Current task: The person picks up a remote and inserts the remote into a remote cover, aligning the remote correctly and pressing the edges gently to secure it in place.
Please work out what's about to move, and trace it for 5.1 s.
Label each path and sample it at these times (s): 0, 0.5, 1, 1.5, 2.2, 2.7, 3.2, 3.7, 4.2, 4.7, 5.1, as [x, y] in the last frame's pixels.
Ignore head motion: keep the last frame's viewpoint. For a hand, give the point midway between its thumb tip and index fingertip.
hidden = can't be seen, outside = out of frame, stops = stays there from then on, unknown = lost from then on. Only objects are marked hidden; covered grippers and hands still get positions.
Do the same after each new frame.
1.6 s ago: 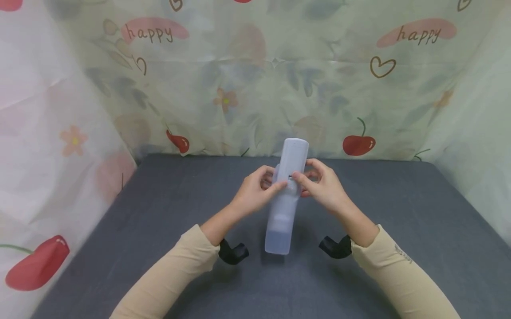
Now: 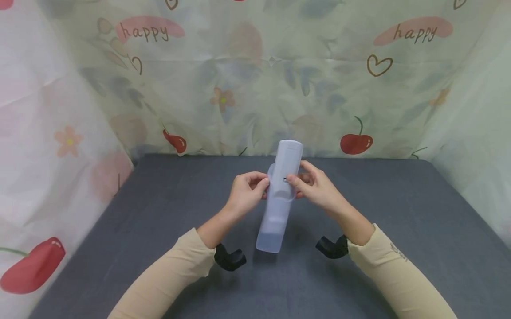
right hand: [287, 169] [285, 175] [287, 176] [289, 182] [293, 174] [289, 172] [291, 169] [288, 167] [286, 170] stops

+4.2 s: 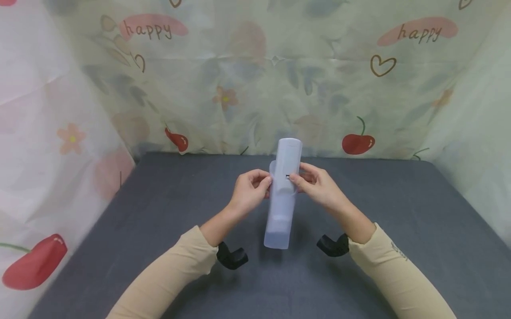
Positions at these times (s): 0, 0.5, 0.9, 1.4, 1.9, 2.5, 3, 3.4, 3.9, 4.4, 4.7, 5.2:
white remote control: [285, 185] [284, 185] [279, 188] [279, 188] [280, 190] [280, 194] [285, 188] [283, 189] [281, 194] [285, 180] [290, 183] [275, 197]
translucent silicone remote cover: [280, 207] [280, 207] [280, 207] [278, 208] [278, 211] [279, 213] [282, 206] [279, 208] [277, 212] [278, 191] [282, 179] [275, 187]
right hand: [288, 169] [286, 172] [286, 172] [291, 178] [291, 174] [288, 177] [289, 169] [287, 168] [285, 173] [292, 172] [292, 185] [296, 184]

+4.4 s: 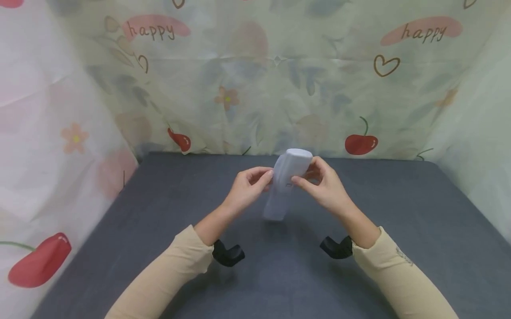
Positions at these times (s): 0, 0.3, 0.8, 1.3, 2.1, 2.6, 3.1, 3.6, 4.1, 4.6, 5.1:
white remote control: [287, 181] [292, 184] [278, 197] [286, 201] [283, 205] stops
translucent silicone remote cover: [280, 191] [284, 179] [278, 187] [286, 191] [283, 196] stops
left hand: [273, 172] [269, 180] [271, 178] [280, 184] [281, 189] [280, 188] [278, 188] [279, 186] [268, 175] stops
right hand: [294, 172] [294, 186] [298, 184] [294, 182] [294, 184] [293, 185] [291, 189] [285, 192] stops

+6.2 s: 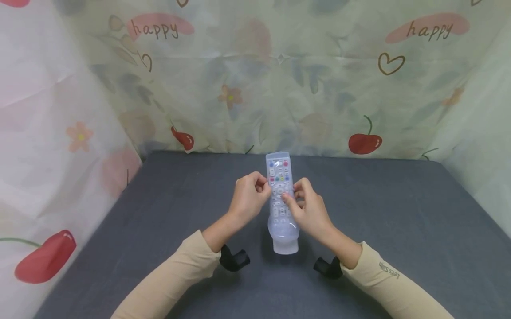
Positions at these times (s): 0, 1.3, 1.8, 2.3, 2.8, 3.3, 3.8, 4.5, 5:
left hand: [267, 185] [273, 173] [278, 176] [278, 175] [276, 173] [276, 168] [272, 167] [270, 176] [269, 183]
right hand: [286, 193] [285, 192] [291, 182] [296, 187] [294, 189] [280, 189] [288, 189] stops

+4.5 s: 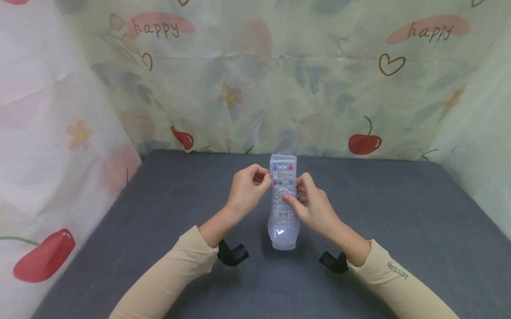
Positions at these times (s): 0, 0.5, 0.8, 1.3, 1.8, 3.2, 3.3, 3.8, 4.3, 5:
left hand: [270, 176] [270, 183] [269, 183] [273, 180] [270, 174] [276, 173] [276, 172] [275, 165] [273, 165] [269, 167]

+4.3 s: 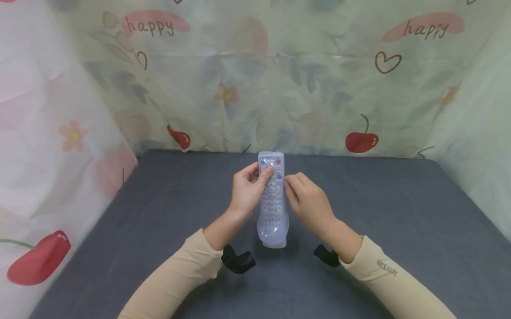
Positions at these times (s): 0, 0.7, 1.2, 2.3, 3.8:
left hand: [270, 164] [266, 166] [267, 173] [265, 182] [273, 173]

